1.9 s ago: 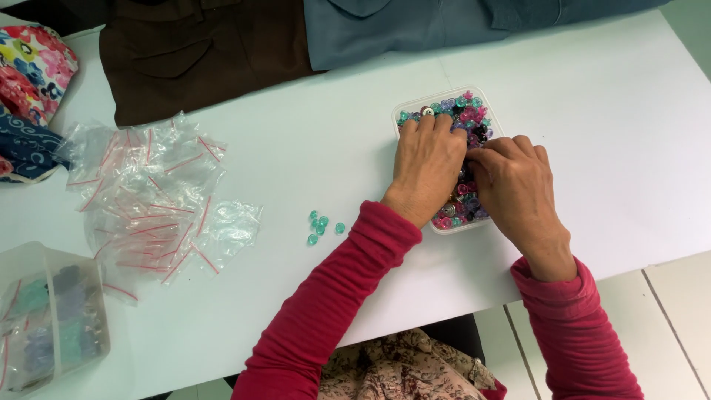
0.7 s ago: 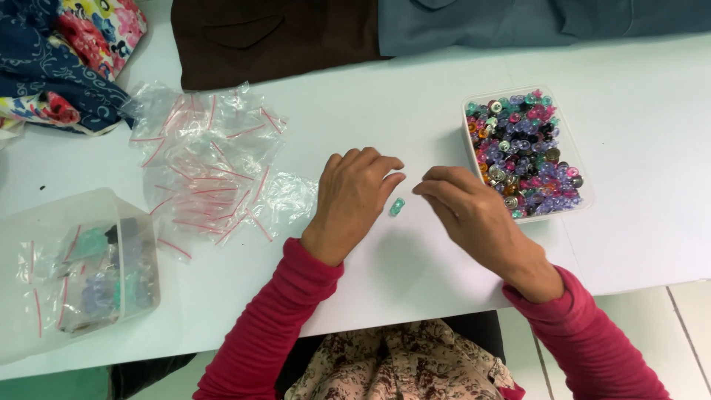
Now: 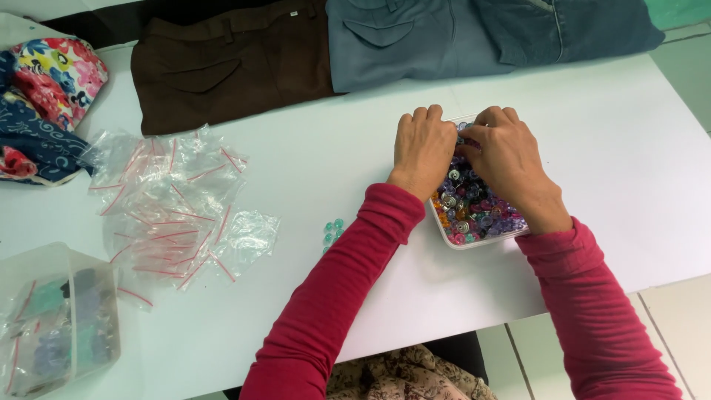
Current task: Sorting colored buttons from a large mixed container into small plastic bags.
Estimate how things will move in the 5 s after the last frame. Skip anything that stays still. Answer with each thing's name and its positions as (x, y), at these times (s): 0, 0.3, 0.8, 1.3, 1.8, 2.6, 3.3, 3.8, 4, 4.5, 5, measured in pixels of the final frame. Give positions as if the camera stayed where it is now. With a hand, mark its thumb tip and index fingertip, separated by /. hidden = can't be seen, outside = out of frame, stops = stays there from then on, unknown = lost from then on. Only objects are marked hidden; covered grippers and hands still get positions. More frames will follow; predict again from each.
small clear zip bag with red seal: (244, 240) (244, 240) (244, 240) (244, 240) (244, 240) (237, 234) (316, 202) (322, 215) (315, 220) (307, 215) (305, 219)
left hand: (441, 139)/(441, 143) (445, 146)/(441, 139) (444, 161)/(441, 154) (344, 228)/(341, 220) (253, 244)/(251, 238) (214, 282)/(218, 279) (302, 206)/(298, 208) (311, 215)/(296, 221) (312, 215)/(292, 224) (298, 205)/(299, 216) (305, 207)/(291, 222)
right hand: (470, 148)/(467, 139) (465, 147)/(463, 135) (457, 155)/(462, 150) (362, 227)/(367, 219) (310, 225)/(308, 214) (265, 230)/(266, 228) (359, 185)/(360, 176) (331, 218)/(333, 207) (329, 219)/(331, 213) (334, 213)/(338, 207) (318, 246)/(323, 224)

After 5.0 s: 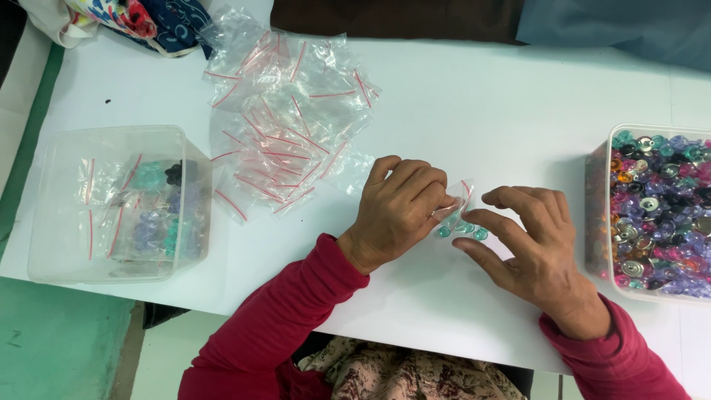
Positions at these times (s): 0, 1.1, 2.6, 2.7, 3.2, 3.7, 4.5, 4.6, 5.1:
small clear zip bag with red seal: (455, 203) (452, 212) (431, 184) (435, 186) (441, 205) (435, 181) (447, 196) (443, 187) (447, 202)
bunch of teal buttons: (462, 229) (464, 217) (459, 228) (459, 228) (459, 228) (459, 228) (459, 228) (459, 228) (490, 224)
left hand: (456, 187)/(435, 200) (465, 248)/(477, 192) (442, 208)/(453, 158) (445, 210)/(455, 162) (448, 227)/(464, 189) (448, 204)/(453, 151) (456, 219)/(467, 171) (454, 210)/(459, 159) (449, 218)/(463, 181)
right hand: (454, 237)/(472, 215) (460, 235)/(471, 235) (469, 218)/(450, 202) (471, 218)/(442, 202) (487, 207)/(476, 197) (460, 229)/(444, 204) (499, 210)/(495, 198) (498, 217)/(494, 198) (499, 230)/(491, 217)

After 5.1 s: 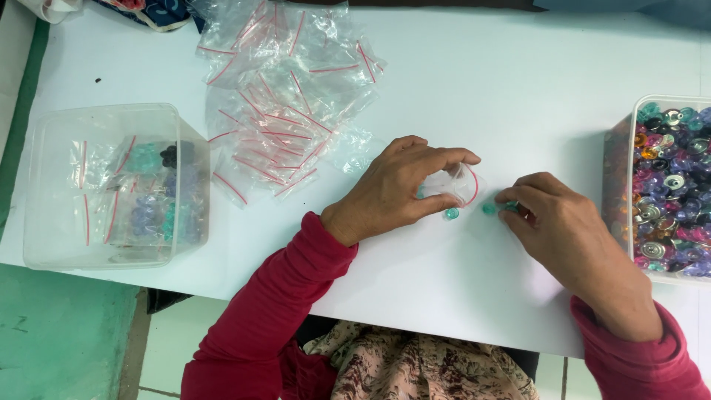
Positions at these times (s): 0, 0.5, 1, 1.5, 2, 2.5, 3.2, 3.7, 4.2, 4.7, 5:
small clear zip bag with red seal: (453, 184) (451, 177) (442, 169) (459, 195) (472, 186) (469, 189) (491, 182) (494, 170) (491, 176) (495, 164) (501, 163)
bunch of teal buttons: (500, 208) (432, 181) (419, 176) (442, 198) (454, 197) (464, 210) (474, 204) (474, 200) (473, 196) (478, 197) (469, 192)
left hand: (455, 202)/(471, 163) (464, 198)/(473, 149) (454, 183)/(461, 141) (468, 211)/(483, 169) (452, 176)/(486, 159) (465, 208)/(484, 157) (475, 221)/(491, 162) (478, 204)/(481, 182) (470, 187)/(456, 193) (470, 189)/(469, 168) (477, 201)/(470, 193)
right hand: (508, 213)/(499, 200) (504, 195)/(505, 173) (455, 221)/(449, 206) (496, 199)/(495, 178) (482, 203)/(475, 162) (492, 181)/(475, 170) (509, 185)/(513, 176) (488, 192)/(490, 192) (488, 191)/(487, 182) (487, 190)/(493, 190) (482, 197)/(488, 189)

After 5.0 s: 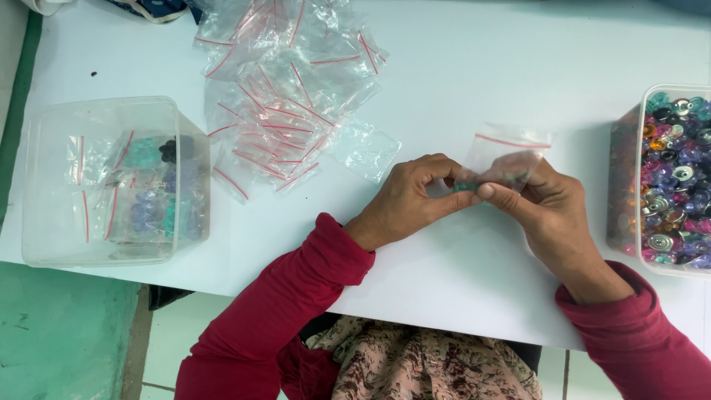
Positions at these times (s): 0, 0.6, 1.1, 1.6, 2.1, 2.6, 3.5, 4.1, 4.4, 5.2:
small clear zip bag with red seal: (503, 159) (499, 179) (491, 190) (493, 189) (449, 168) (171, 151) (124, 161) stops
bunch of teal buttons: (471, 189) (487, 204) (481, 208) (456, 208) (431, 209) (177, 187) (149, 165) stops
left hand: (479, 197)/(472, 189) (478, 201)/(483, 194) (485, 201)/(489, 181) (476, 192)/(470, 189) (388, 177)/(386, 172) (11, 234)/(22, 231) (516, 198)/(526, 183) (641, 177)/(642, 170) (656, 194)/(652, 185) (603, 202)/(612, 193)
right hand: (484, 193)/(490, 185) (496, 181)/(494, 172) (508, 183)/(509, 181) (472, 203)/(473, 196) (428, 210)/(424, 210) (118, 215)/(106, 172) (544, 246)/(536, 218) (665, 200)/(671, 182) (669, 211)/(685, 188) (675, 226)/(668, 207)

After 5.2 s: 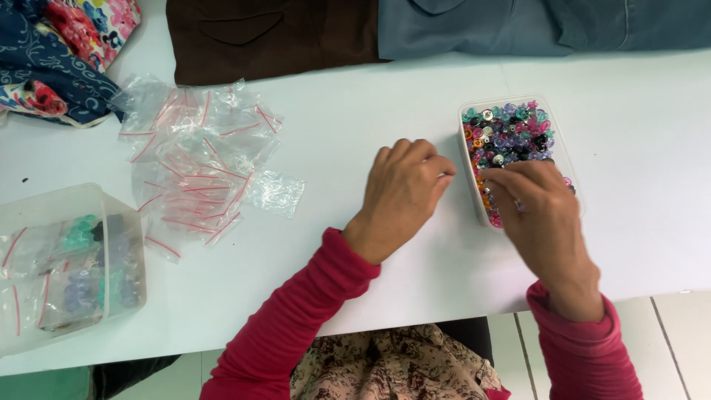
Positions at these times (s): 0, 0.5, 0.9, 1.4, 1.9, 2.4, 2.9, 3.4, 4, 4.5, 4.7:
left hand: (448, 180)/(451, 172) (474, 165)/(484, 176) (487, 183)/(484, 171) (390, 208)/(390, 195) (520, 219)/(511, 214) (513, 208)/(506, 210) (434, 211)/(430, 202) (438, 206)/(442, 193) (532, 211)/(519, 207) (520, 205)/(507, 199) (520, 201)/(510, 193)
right hand: (494, 184)/(483, 172) (516, 179)/(509, 167) (505, 183)/(507, 170) (408, 213)/(405, 202) (540, 218)/(535, 201) (531, 214)/(525, 201) (445, 220)/(450, 210) (477, 219)/(474, 207) (542, 208)/(535, 200) (531, 210)/(531, 196) (530, 205)/(529, 196)

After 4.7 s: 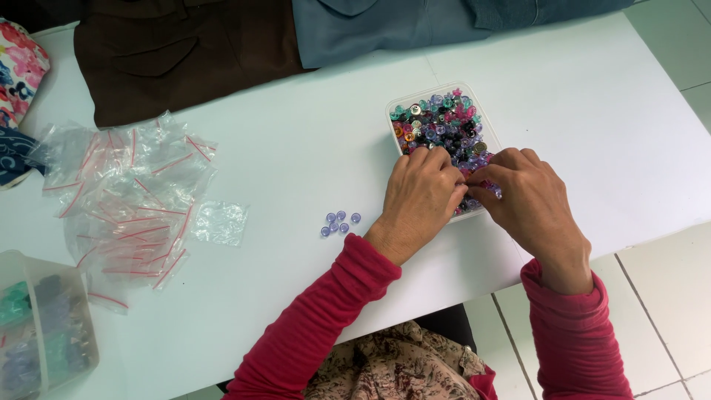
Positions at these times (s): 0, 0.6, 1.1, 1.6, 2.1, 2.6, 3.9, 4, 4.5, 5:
small clear zip bag with red seal: (220, 222) (220, 222) (220, 222) (220, 222) (220, 222) (220, 222) (247, 245) (251, 229) (292, 184) (299, 194)
left hand: (464, 186)/(453, 180) (348, 212)/(344, 208) (368, 205)/(367, 201) (447, 194)/(456, 203) (457, 189)/(453, 190) (349, 218)/(344, 213) (217, 236)/(233, 248) (224, 223)/(236, 228) (278, 186)/(273, 189) (310, 203)/(291, 179)
right hand: (475, 188)/(473, 179) (368, 229)/(366, 220) (406, 219)/(404, 207) (478, 203)/(474, 201) (477, 198)/(472, 198) (364, 226)/(361, 218) (252, 281)/(254, 274) (255, 267)/(253, 260) (289, 187)/(284, 174) (279, 214)/(283, 210)

